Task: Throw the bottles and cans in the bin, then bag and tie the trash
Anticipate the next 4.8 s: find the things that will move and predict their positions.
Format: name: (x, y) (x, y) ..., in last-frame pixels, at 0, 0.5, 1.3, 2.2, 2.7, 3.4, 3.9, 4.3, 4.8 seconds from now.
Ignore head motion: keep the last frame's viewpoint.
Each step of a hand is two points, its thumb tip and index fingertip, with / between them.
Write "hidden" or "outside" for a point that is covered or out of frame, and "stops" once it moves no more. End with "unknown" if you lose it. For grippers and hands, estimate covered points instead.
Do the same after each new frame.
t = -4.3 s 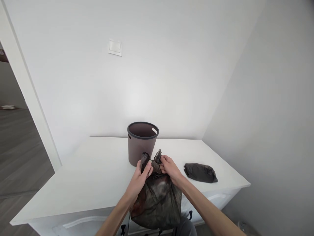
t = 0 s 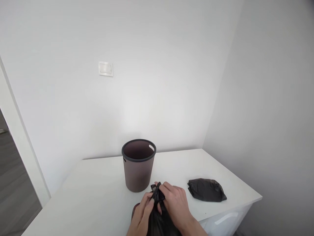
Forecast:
filled black trash bag: (158, 216) (156, 224) outside outside (161, 232) (188, 162) stops
left hand: (152, 194)/(156, 204) (150, 187)/(155, 188) (134, 200)/(134, 211) (137, 200)/(136, 215) (120, 202)/(121, 205) (126, 207)/(123, 214) stops
right hand: (164, 194)/(157, 191) (161, 193)/(152, 195) (177, 212)/(172, 217) (169, 220)/(171, 211) (170, 201)/(165, 200) (191, 149)/(191, 148) (183, 172)/(181, 163) (191, 191)/(192, 181) (191, 198)/(189, 187)

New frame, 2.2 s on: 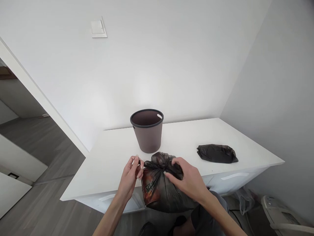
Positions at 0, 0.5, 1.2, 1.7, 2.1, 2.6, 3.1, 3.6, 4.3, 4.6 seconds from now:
filled black trash bag: (164, 186) (166, 178) (195, 130) (197, 132) stops
empty black bin liner: (217, 153) (217, 153) (217, 153) (217, 153) (217, 153) (217, 153) (205, 155) (170, 177) (142, 197) (134, 207)
left hand: (140, 156)/(140, 166) (130, 158)/(131, 160) (136, 162)/(135, 166) (137, 162)/(135, 166) (137, 162)/(135, 166) (136, 161)/(134, 165) (135, 163)/(134, 168) (139, 165)/(140, 165) (137, 191)/(138, 180) (125, 192)/(125, 182)
right hand: (169, 170)/(172, 165) (171, 158)/(167, 158) (199, 116)/(199, 116) (188, 137)/(186, 130) (195, 153)/(198, 145) (194, 158)/(194, 150) (192, 163)/(189, 153) (181, 160)/(172, 153) (145, 197)/(150, 184) (144, 190)/(147, 195)

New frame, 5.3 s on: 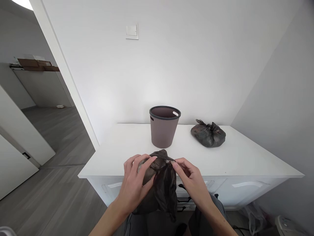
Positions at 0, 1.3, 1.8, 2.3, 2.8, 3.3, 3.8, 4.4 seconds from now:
empty black bin liner: (159, 182) (156, 184) (168, 184) (169, 150) (172, 110) (176, 115) (176, 129) (165, 135)
mauve plastic waste bin: (164, 127) (164, 127) (164, 127) (164, 127) (164, 127) (164, 127) (161, 149) (161, 154)
left hand: (151, 172)/(155, 160) (124, 178)/(127, 180) (135, 174)/(135, 169) unknown
right hand: (173, 163)/(171, 170) (231, 171)/(221, 174) (151, 195)/(130, 188) (166, 139)/(163, 136) (168, 108)/(171, 112) (167, 119)/(170, 122) (167, 124)/(162, 123) (159, 138)/(154, 138)

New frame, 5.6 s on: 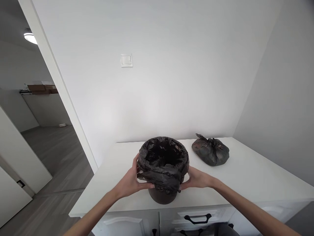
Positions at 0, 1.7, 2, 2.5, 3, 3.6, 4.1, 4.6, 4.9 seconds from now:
filled black trash bag: (210, 151) (210, 151) (210, 151) (210, 151) (207, 149) (196, 155) (183, 163) (178, 171) (176, 178)
empty black bin liner: (163, 162) (211, 173) (241, 165) (253, 160) stops
mauve plastic waste bin: (163, 173) (213, 174) (241, 166) (253, 161) stops
left hand: (153, 185)/(141, 150) (128, 188)/(128, 190) (128, 190)/(129, 191) (130, 188)/(130, 190) (131, 187)/(131, 189) (131, 187)/(130, 189) (129, 189)/(128, 191) (130, 189)/(129, 191) (143, 179)/(144, 180)
right hand: (181, 190)/(174, 164) (227, 179)/(223, 172) (253, 164)/(251, 158) (219, 180)/(211, 170) (204, 159)/(202, 154) (186, 168)/(184, 164) (190, 159)/(188, 158) (179, 174)/(177, 174) (180, 181)/(178, 178)

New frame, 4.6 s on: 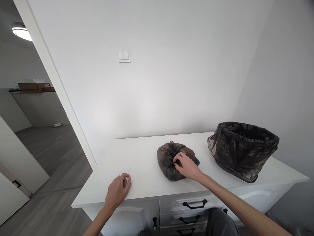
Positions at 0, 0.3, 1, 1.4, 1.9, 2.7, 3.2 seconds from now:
filled black trash bag: (176, 161) (173, 167) (174, 170) (173, 170) (175, 173) (175, 173) (173, 175)
orange soda can: hidden hidden hidden hidden hidden (160, 163) (153, 160)
left hand: (130, 179)/(129, 182) (142, 169)/(143, 170) (159, 154)/(158, 156) (145, 150)/(144, 150) (167, 180)/(168, 182) (160, 161)/(159, 160) (155, 163)/(150, 149)
right hand: (176, 164)/(175, 164) (178, 169)/(175, 166) (185, 163)/(185, 166) (187, 162)/(189, 161) (191, 181)/(185, 180) (202, 170)/(197, 161) (207, 165)/(206, 159)

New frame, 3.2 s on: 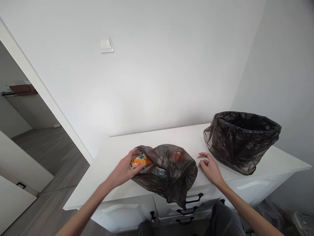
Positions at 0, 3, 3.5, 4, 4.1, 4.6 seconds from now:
orange soda can: (141, 161) (104, 159) stops
orange soda can: (178, 156) (178, 156) (172, 160) (165, 165) (153, 178) (116, 170)
clear plastic bottle with teal cap: (159, 172) (93, 167) stops
left hand: (143, 165)/(139, 149) (108, 175)/(85, 171) unknown

